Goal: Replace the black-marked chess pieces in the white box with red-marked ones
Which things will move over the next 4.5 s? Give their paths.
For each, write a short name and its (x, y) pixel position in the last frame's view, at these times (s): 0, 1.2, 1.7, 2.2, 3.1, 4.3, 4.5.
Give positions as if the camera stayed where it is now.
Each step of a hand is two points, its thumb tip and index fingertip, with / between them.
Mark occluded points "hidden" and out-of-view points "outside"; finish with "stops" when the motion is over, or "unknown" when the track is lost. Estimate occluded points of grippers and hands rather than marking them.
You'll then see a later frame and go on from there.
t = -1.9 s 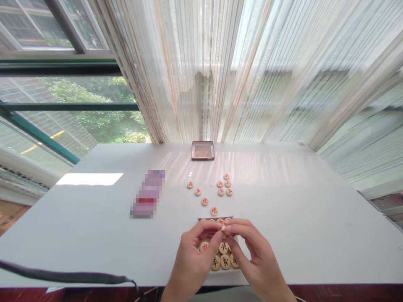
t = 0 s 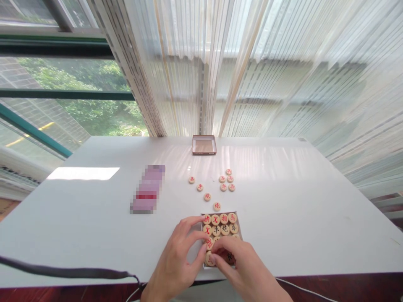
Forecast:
round wooden chess piece with red soldier character: (200, 187) (200, 187) (200, 187) (200, 187) (200, 186) (210, 181) (209, 182)
left hand: (202, 245)/(209, 240) (202, 247)/(210, 243) (207, 213)/(211, 211) (205, 157)/(206, 159) (200, 189)/(205, 180) (209, 184)/(211, 179) (209, 184)/(210, 182)
right hand: (214, 256)/(212, 263) (218, 244)/(212, 247) (243, 214)/(239, 210) (244, 170)/(242, 170) (246, 173)/(243, 172) (236, 189)/(229, 186) (231, 193)/(222, 188)

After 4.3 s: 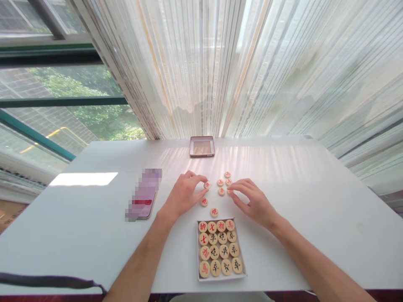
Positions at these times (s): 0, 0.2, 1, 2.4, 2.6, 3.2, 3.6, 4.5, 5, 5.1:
round wooden chess piece with red chariot character: (221, 191) (221, 192) (220, 196) (223, 196) stops
left hand: (206, 189)/(208, 183) (207, 188)/(207, 186) (212, 185)/(212, 185) (228, 198)/(224, 196) (227, 196)/(224, 196) (224, 198)/(227, 193) (226, 200)/(229, 197) (224, 198)/(227, 192) (228, 195)/(225, 194) (227, 194)/(226, 194)
right hand: (233, 194)/(227, 191) (229, 198)/(220, 193) (222, 198)/(221, 199) (228, 202)/(224, 196) (228, 202)/(224, 197) (230, 200)/(226, 193) (228, 199)/(228, 194) (230, 199)/(228, 192) (229, 201)/(226, 195) (229, 200)/(225, 195)

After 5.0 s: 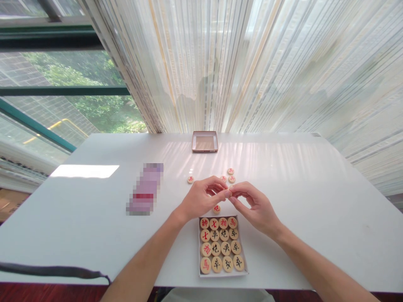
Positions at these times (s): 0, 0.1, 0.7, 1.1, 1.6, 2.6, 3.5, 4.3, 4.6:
round wooden chess piece with red chariot character: (229, 193) (229, 193) (229, 192) (229, 191) (229, 192) (232, 221) (215, 234) stops
left hand: (232, 193)/(229, 191) (231, 192)/(230, 191) (230, 194)/(228, 190) (230, 192)/(230, 190) (230, 196)/(232, 191) (220, 217)/(219, 215) (217, 227)/(213, 217) (218, 237)/(216, 216) (215, 203)/(212, 204)
right hand: (232, 198)/(229, 192) (233, 198)/(229, 193) (233, 197)/(229, 191) (233, 196)/(229, 191) (234, 196)/(229, 191) (236, 220)/(230, 221) (218, 232)/(224, 242) (228, 228)/(226, 231) (233, 220)/(232, 224)

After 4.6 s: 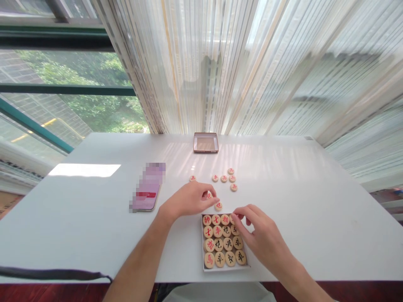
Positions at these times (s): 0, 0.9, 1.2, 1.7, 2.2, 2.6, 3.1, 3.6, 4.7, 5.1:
round wooden chess piece with red soldier character: (193, 179) (192, 178) (192, 178) (194, 178) (204, 178) (205, 177) stops
round wooden chess piece with red soldier character: (230, 171) (230, 171) (230, 171) (231, 171) (231, 171) (234, 171) (237, 172) (230, 186) (229, 186) (229, 190)
left hand: (218, 200)/(214, 201) (192, 183)/(196, 174) (192, 182)/(196, 174) (194, 181)/(198, 175) (205, 181)/(208, 175) (206, 181)/(209, 174) (212, 177)/(212, 172) (229, 186)/(228, 184) (228, 191)/(229, 187) (229, 192)/(229, 190)
right hand: (235, 216)/(234, 220) (237, 175)/(235, 169) (238, 173)/(235, 170) (243, 177)/(231, 169) (241, 176)/(229, 171) (237, 174)/(232, 172) (240, 175)/(236, 169) (233, 193)/(230, 183) (234, 191)/(230, 185) (236, 192)/(231, 190)

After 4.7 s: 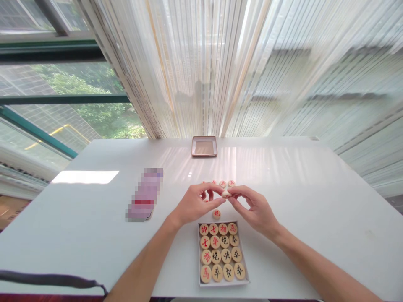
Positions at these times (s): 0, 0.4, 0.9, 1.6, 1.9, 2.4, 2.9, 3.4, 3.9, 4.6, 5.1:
round wooden chess piece with red soldier character: (226, 194) (226, 197) (226, 195) (227, 197) (226, 195) (226, 197) (226, 197) (229, 198) (230, 195) (246, 239) (234, 246)
left hand: (225, 199)/(226, 195) (226, 201)/(226, 198) (225, 200)/(226, 193) (224, 200)/(226, 193) (224, 200)/(227, 192) (226, 199)/(226, 197) (223, 199)/(226, 194) (226, 200)/(226, 195) (223, 196)/(223, 196) (207, 234)/(213, 231) (203, 260)/(212, 248)
right hand: (231, 199)/(227, 192) (233, 200)/(227, 198) (231, 200)/(227, 194) (230, 202)/(227, 194) (230, 201)/(226, 192) (231, 202)/(228, 197) (231, 203)/(227, 197) (230, 203)/(226, 197) (235, 196)/(231, 195) (252, 239)/(249, 236) (237, 250)/(237, 243)

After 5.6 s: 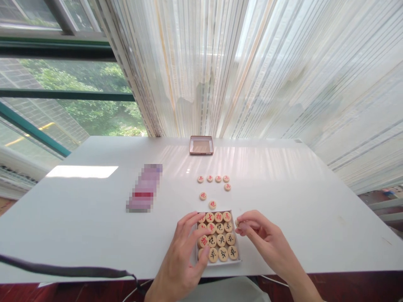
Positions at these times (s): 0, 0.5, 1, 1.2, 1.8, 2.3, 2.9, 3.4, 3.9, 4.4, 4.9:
round wooden chess piece with red soldier character: (238, 226) (227, 226) (228, 226) (228, 227) (228, 227) (228, 227) hidden hidden hidden hidden hidden
round wooden chess piece with red cannon character: (203, 195) (203, 195) (203, 195) (203, 195) (203, 196) (201, 193) (220, 230) (221, 238) (223, 231) (223, 231) (226, 233)
left hand: (202, 246)/(211, 233) (202, 246)/(210, 232) (202, 245)/(210, 234) (200, 241)/(208, 231) (202, 194)/(206, 189) (201, 198)/(204, 191) (217, 236)/(217, 220) (215, 244)/(219, 240) (217, 241)/(220, 232) (219, 240)/(222, 225) (219, 243)/(224, 231)
right hand: (242, 224)/(237, 222) (229, 226)/(229, 229) (232, 225)/(230, 228) (236, 223)/(233, 224) (247, 222)/(244, 220) (248, 224)/(245, 221) (228, 234)/(224, 227) (231, 245)/(225, 242) (230, 237)/(226, 231) (228, 241)/(224, 232) (231, 241)/(228, 232)

